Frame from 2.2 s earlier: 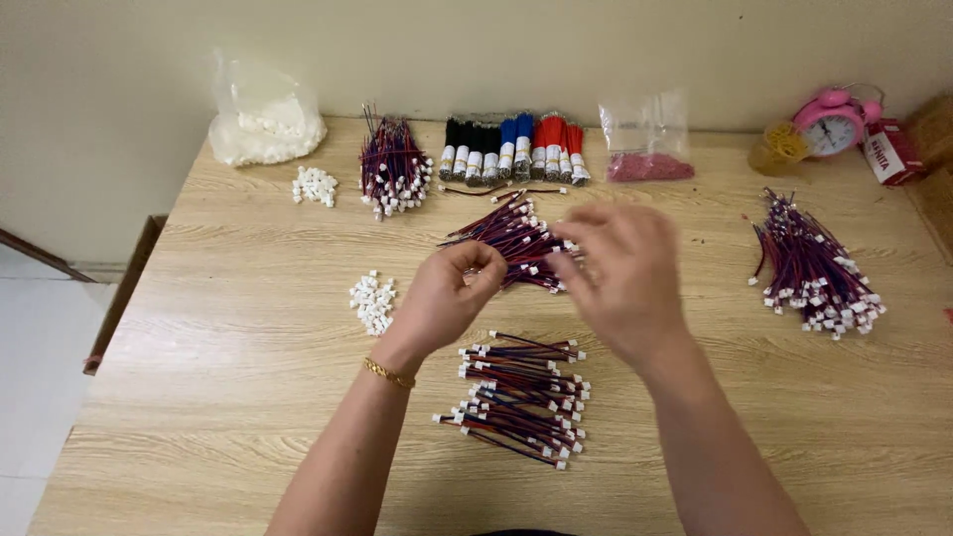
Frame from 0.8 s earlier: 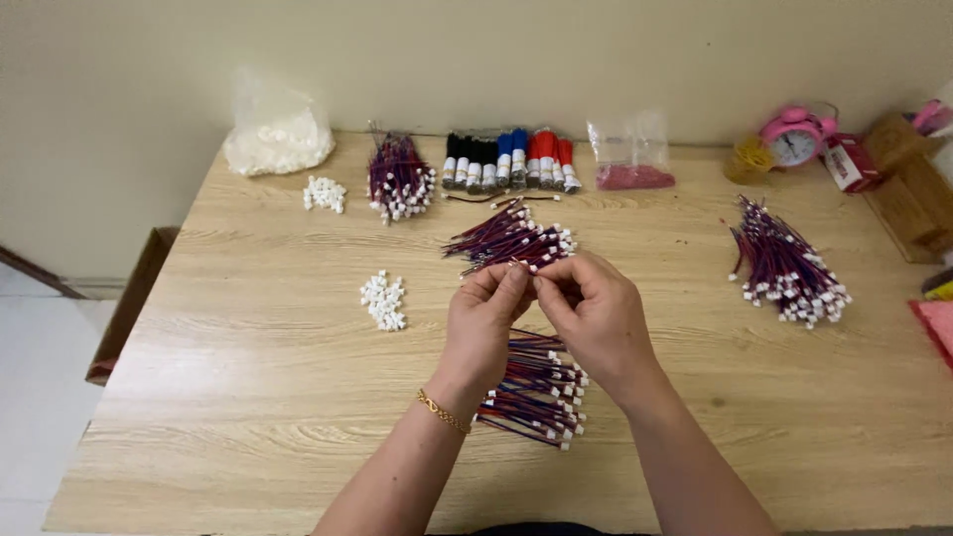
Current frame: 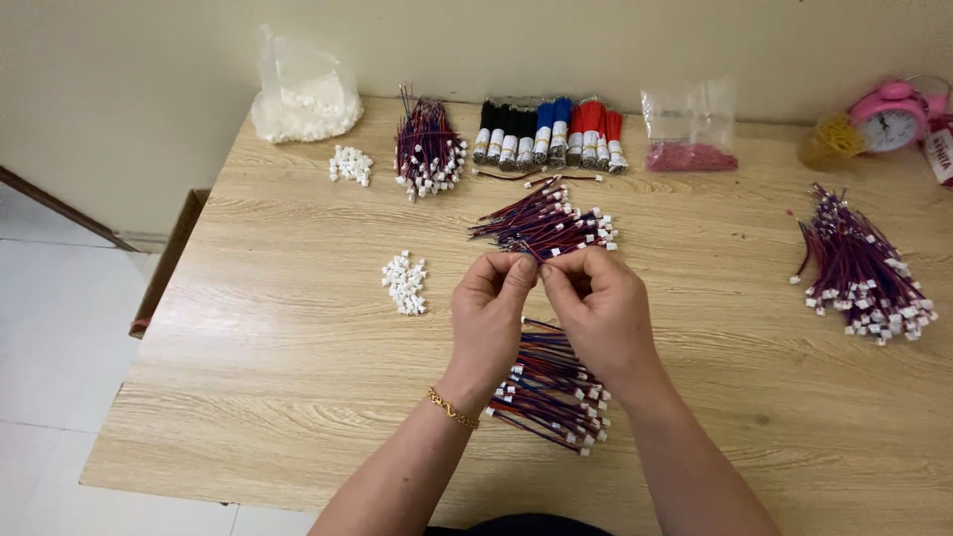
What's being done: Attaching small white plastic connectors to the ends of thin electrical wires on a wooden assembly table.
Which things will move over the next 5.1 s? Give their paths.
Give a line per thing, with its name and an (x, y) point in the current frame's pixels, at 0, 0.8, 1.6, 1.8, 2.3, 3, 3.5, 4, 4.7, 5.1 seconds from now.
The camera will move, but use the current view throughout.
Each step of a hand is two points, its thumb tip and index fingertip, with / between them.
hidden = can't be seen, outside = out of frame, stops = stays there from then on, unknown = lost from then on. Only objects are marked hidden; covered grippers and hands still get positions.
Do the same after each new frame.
red and blue wire lead: (543, 264) (534, 260) (522, 266) (510, 267) (509, 267) (529, 271) (526, 276) stops
small white plastic connector: hidden hidden hidden hidden (457, 246) (512, 273) stops
left hand: (530, 257)/(531, 261) (511, 242)/(516, 243) (458, 260)/(445, 238) (419, 264)/(415, 255) (456, 250)/(459, 245) (508, 274)/(510, 261) (511, 269)/(517, 269) (516, 267)/(518, 267) (504, 270)/(513, 263) (504, 270)/(513, 262)
right hand: (547, 271)/(547, 268) (540, 258)/(539, 257) (529, 274)/(529, 274) (518, 269)/(517, 269) (519, 268)/(517, 268) (532, 275)/(535, 276) (533, 268)/(529, 274) (533, 275)/(533, 273) (535, 276)/(536, 281) (539, 280)/(537, 287)

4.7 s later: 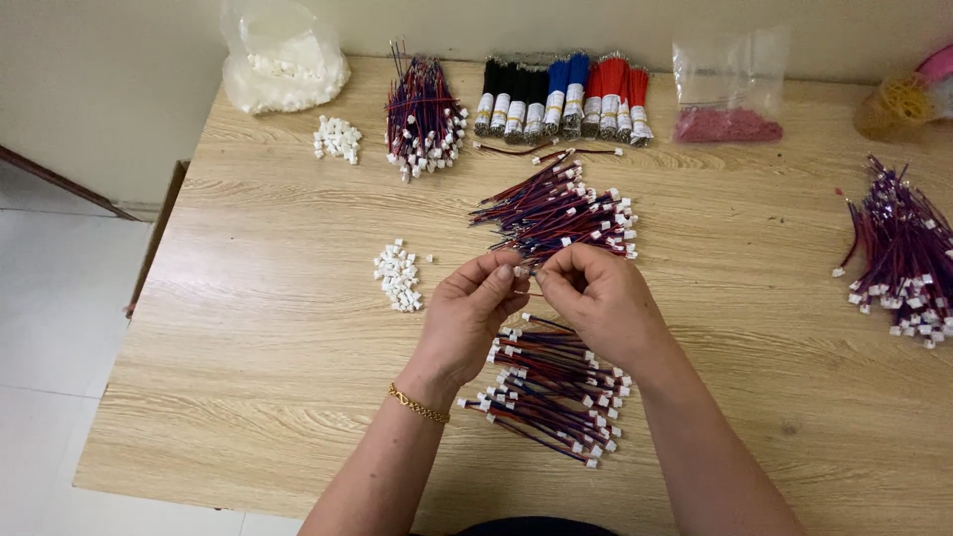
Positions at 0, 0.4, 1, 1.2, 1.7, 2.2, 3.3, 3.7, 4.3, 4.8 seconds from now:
red and blue wire lead: (535, 280) (533, 281) (536, 284) (537, 285) (535, 285) (534, 278) (536, 278) (533, 274) (564, 329) (570, 332)
left hand: (507, 270)/(517, 259) (507, 270)/(517, 259) (510, 271)/(520, 262) (512, 272)/(522, 262) (519, 272)/(526, 264) (514, 266)/(523, 260) (511, 266)/(520, 259) (524, 270)/(532, 262) (526, 322)/(531, 319) (539, 340)/(541, 331)
right hand: (541, 280)/(542, 286) (546, 285)/(543, 292) (551, 286)/(548, 292) (550, 284)/(548, 290) (541, 279)/(544, 287) (543, 278)/(538, 274) (547, 270)/(551, 280) (540, 274)/(545, 282) (596, 205)/(594, 199) (583, 224)/(580, 210)

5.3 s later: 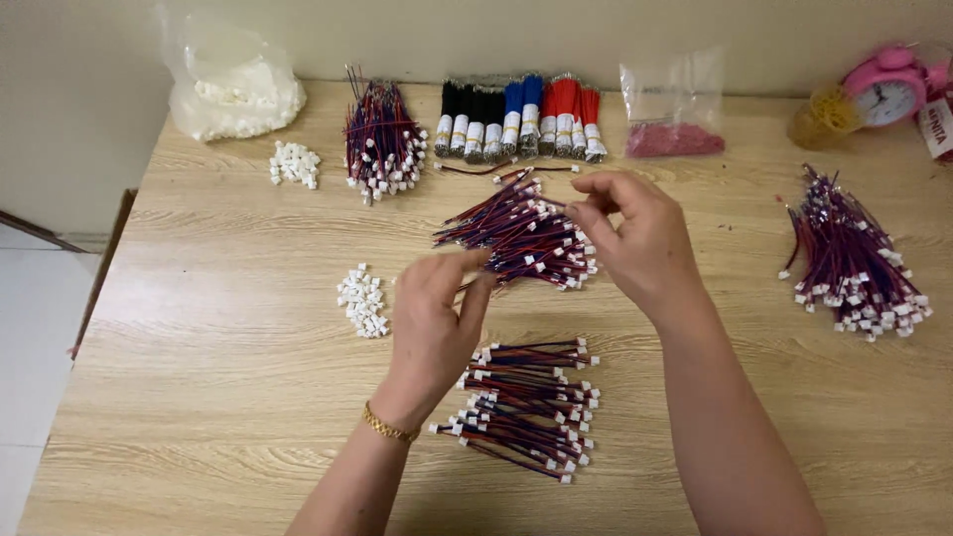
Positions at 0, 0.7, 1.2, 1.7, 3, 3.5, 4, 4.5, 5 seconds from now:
red and blue wire lead: (533, 228) (531, 255) (508, 277) (498, 278) (497, 285) (496, 285) (499, 293) stops
small white plastic connector: hidden hidden hidden hidden hidden (459, 272) (485, 286) stops
left hand: (491, 281)/(495, 261) (513, 276)/(522, 280) (489, 279)/(498, 282) (479, 272)/(491, 269) (398, 281)/(397, 277) (465, 283)/(454, 264) (475, 286)/(482, 272) (478, 288)/(484, 274) (483, 289)/(486, 278)
right hand: (571, 209)/(572, 189) (550, 257)/(551, 218) (520, 265)/(520, 249) (516, 267)/(514, 274) (509, 281)/(504, 281) (506, 288)/(505, 293) (502, 295)/(509, 303) stops

